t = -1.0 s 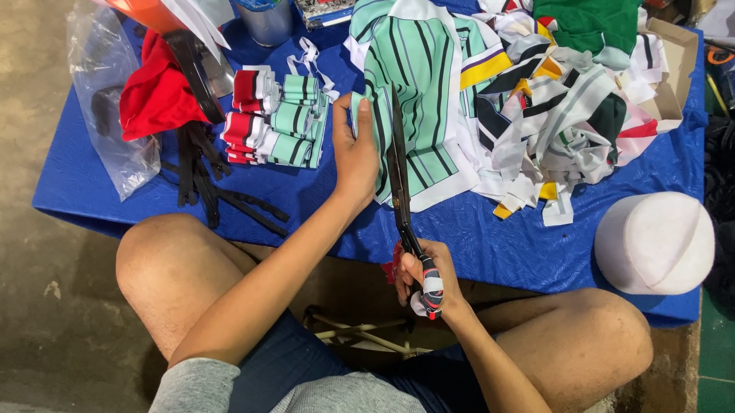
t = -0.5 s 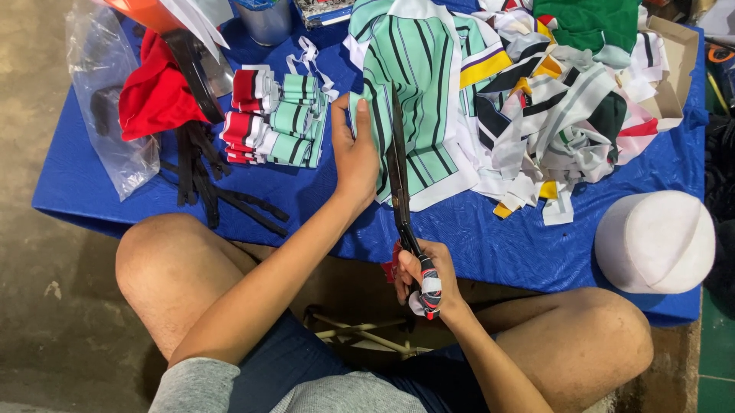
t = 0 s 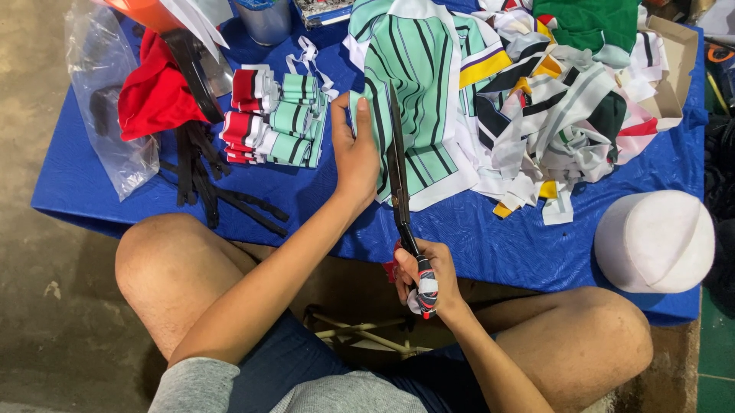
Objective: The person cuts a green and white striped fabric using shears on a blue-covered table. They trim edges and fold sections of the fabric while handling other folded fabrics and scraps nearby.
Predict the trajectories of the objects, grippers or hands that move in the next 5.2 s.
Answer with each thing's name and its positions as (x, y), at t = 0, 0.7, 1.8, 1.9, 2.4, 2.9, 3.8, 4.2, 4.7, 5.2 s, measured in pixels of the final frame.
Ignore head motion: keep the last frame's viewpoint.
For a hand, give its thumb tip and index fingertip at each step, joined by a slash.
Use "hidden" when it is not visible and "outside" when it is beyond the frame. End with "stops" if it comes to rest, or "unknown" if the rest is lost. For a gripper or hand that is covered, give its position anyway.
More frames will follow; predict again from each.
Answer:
large black shears with cloth-wrapped handle: (401, 206) (401, 207) (404, 207) (403, 207) (419, 225) (476, 182) (477, 147) (529, 143) (463, 143) (473, 156)
mint green striped fabric with white edges: (416, 101) (414, 102) (416, 101) (416, 101) (405, 99) (397, 101) (399, 94) (414, 89) (412, 91) (418, 94)
left hand: (354, 104)/(362, 100) (357, 102)/(366, 100) (363, 108)/(371, 107) (361, 107)/(370, 106) (343, 108)/(323, 91) (436, 235)/(443, 213) (301, 178)/(310, 181) (375, 179)/(370, 143) (387, 153)/(385, 142) (406, 63)/(417, 77)
right hand: (393, 249)/(403, 277) (391, 247)/(404, 279) (395, 248)/(406, 276) (394, 248)/(406, 278) (424, 251)/(430, 279) (449, 206)/(462, 240) (473, 192)/(476, 192) (498, 190)/(507, 197) (460, 192)/(460, 193) (471, 209)/(469, 205)

